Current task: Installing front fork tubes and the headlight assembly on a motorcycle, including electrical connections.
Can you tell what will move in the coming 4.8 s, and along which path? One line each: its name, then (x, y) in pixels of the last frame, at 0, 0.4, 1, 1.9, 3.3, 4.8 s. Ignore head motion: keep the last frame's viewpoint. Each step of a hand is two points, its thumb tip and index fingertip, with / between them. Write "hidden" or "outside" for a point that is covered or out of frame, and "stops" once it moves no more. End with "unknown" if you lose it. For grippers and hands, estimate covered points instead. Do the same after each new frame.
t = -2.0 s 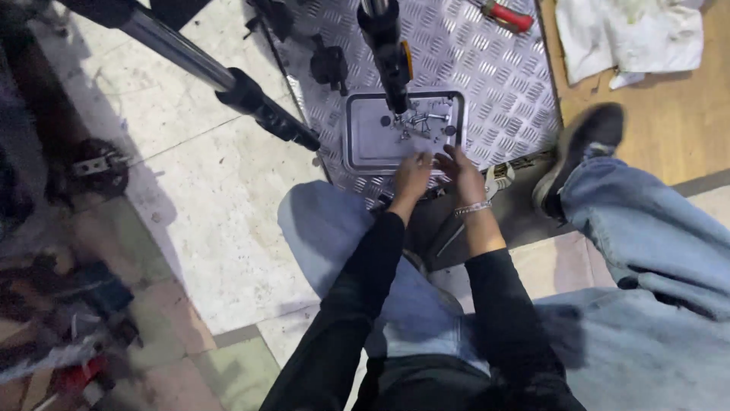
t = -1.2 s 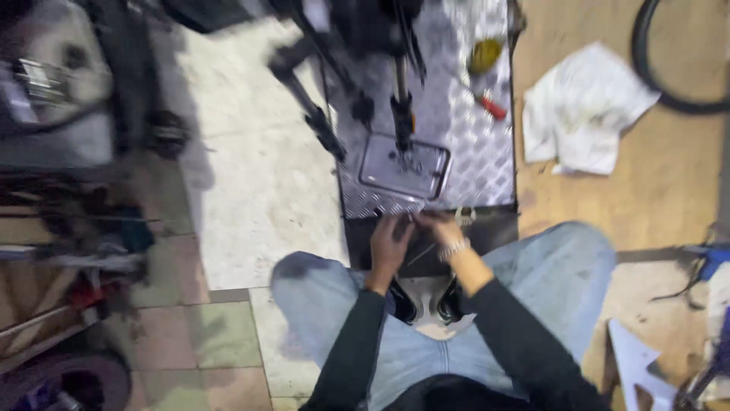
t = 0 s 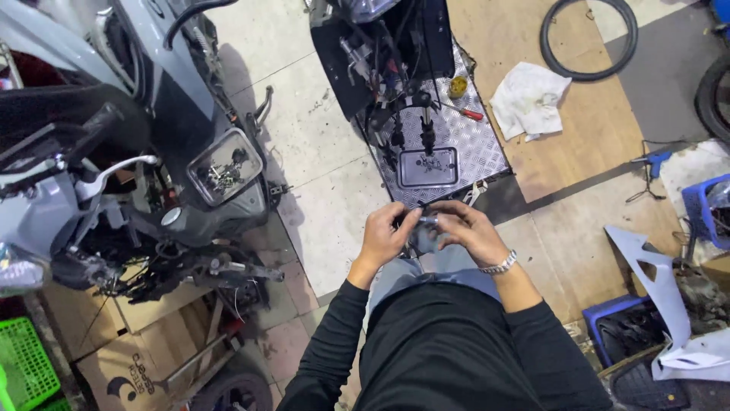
silver bolt: (428, 220) (434, 157) (411, 100) (415, 108) (410, 25) (408, 54)
silver headlight and handlebar assembly: (371, 7) (371, 7) (371, 7) (371, 7) (371, 7) outside
left hand: (419, 211)/(408, 223) (423, 147)/(415, 163) (405, 80)/(395, 96) (409, 89)/(400, 103) outside outside
right hand: (439, 220)/(435, 209) (442, 148)/(432, 159) (409, 109)/(412, 102) (414, 115)/(414, 105) (406, 31)/(393, 36) (410, 53)/(408, 54)

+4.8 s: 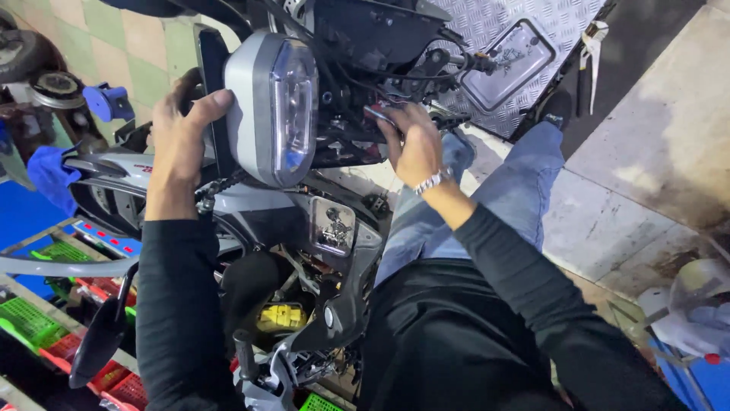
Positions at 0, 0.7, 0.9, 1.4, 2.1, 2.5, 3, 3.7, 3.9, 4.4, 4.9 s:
silver bolt: (380, 116) (353, 112) (354, 99) (350, 101) hidden hidden hidden hidden (449, 108) (434, 108) hidden
silver headlight and handlebar assembly: (271, 110) (266, 105) (264, 102) (258, 102) (255, 109) (262, 117) (262, 119) (263, 117) (257, 113) (255, 115) (251, 118)
left hand: (222, 101)/(193, 70) (222, 90)/(204, 68) (214, 90)/(218, 73) (207, 96)/(203, 81) (205, 101)/(197, 73) (214, 103)/(188, 78) (215, 111)/(188, 82) (214, 103)/(190, 75) (207, 102)/(189, 72) (207, 108)/(211, 92) (204, 108)/(206, 98)
right hand: (381, 118)/(380, 112) (357, 118)/(361, 123) (359, 104)/(365, 117) (343, 104)/(345, 101) (336, 114)/(338, 116) (333, 117)/(333, 111) (332, 118)/(336, 111) (365, 114)/(367, 112) (459, 93)/(458, 100) (426, 103)/(420, 111) (424, 105)/(417, 108)

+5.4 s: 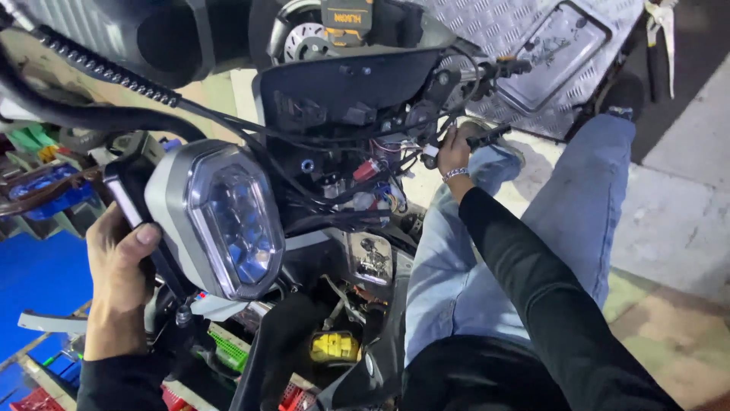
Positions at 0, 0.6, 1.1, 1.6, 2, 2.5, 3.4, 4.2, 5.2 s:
silver bolt: hidden (330, 174) hidden hidden hidden hidden hidden hidden (374, 265)
silver headlight and handlebar assembly: (217, 219) (221, 222) (227, 224) (225, 221) (224, 221) (225, 225) (205, 245) stops
left hand: (152, 225)/(163, 194) (157, 232)/(170, 183) (173, 227)/(157, 178) (171, 224)/(146, 176) (170, 224)/(149, 177) (169, 227)/(144, 177) (344, 234)/(343, 227) (311, 266)/(304, 262) (380, 122)/(372, 110)
right hand: (455, 125)/(450, 133) (344, 184)/(345, 177) (334, 182)/(337, 172) (331, 178)/(338, 175) (328, 173)/(336, 163) (345, 168)/(354, 171) (364, 266)/(355, 264) (275, 381)/(235, 394) (393, 273)/(372, 265)

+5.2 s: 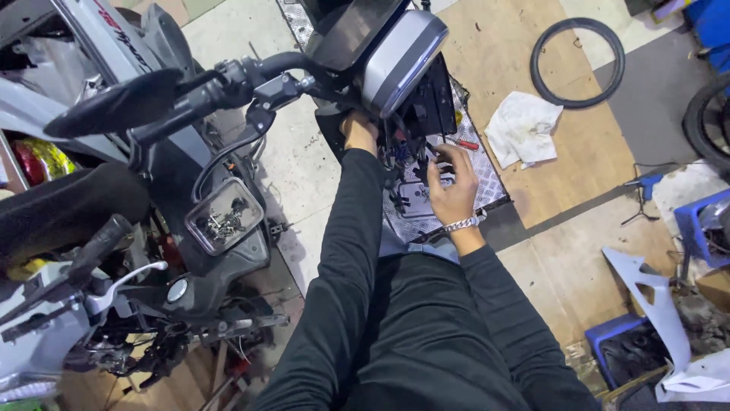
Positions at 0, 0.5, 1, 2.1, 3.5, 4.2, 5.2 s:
silver bolt: (433, 150) (425, 151) (433, 147) (424, 149) (432, 142) (433, 145) (450, 157)
left hand: (370, 128)/(369, 119) (365, 140)/(362, 135) (375, 135)/(372, 126) (370, 127)/(370, 119) (382, 108)/(380, 108) (374, 114)/(372, 114) (370, 119)/(361, 114)
right hand: (434, 161)/(436, 148) (420, 155)/(422, 141) (430, 152)/(429, 140) (414, 151)/(412, 139) (424, 146)/(425, 134) (427, 149)/(426, 136) (440, 158)/(442, 148)

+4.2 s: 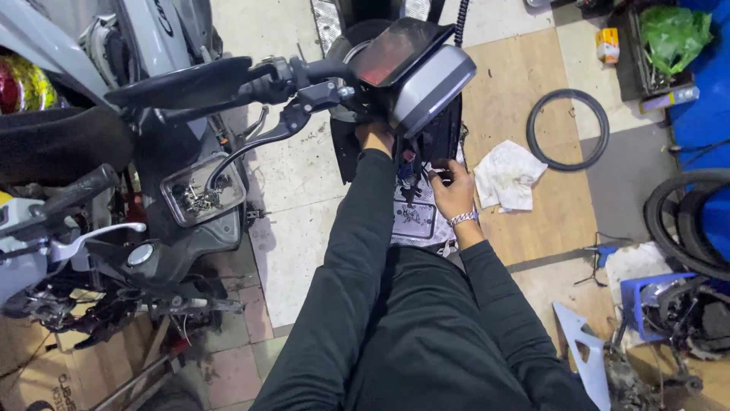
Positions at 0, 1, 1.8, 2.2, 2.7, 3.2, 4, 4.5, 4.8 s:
silver bolt: (439, 171) (452, 186) hidden hidden hidden hidden hidden hidden hidden
orange and black impact wrench: hidden hidden hidden hidden (418, 91) (418, 91) (369, 78) (400, 90) (400, 90)
large dark impact socket: hidden hidden hidden hidden hidden hidden (366, 82) (375, 76) (372, 56)
left hand: (387, 127)/(384, 127) (382, 131)/(374, 124) (364, 145)/(360, 146) (434, 267)/(428, 251) (591, 208)/(589, 209) (557, 111)/(544, 118) (375, 62)/(362, 62) (366, 74)/(357, 95) (377, 64)/(371, 70)
right hand: (433, 173)/(435, 161) (442, 185)/(446, 176) (468, 243)/(468, 239) (511, 261)/(481, 242) (587, 224)/(572, 227) (612, 122)/(609, 113) outside outside outside

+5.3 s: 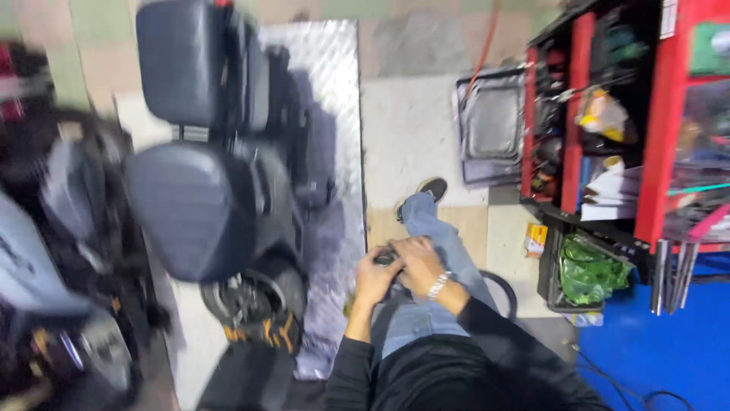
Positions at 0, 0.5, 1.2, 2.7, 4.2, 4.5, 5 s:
large dark impact socket: (386, 257) outside outside outside stops
short steel socket: hidden (535, 63) outside outside stops
left hand: (405, 257)/(390, 246) (545, 72)/(525, 72) outside (697, 22)/(725, 1) outside outside outside
right hand: (397, 270)/(389, 242) (695, 58)/(704, 77) outside outside (685, 26)/(720, 34) (680, 24)/(714, 29) (708, 42)/(728, 43)

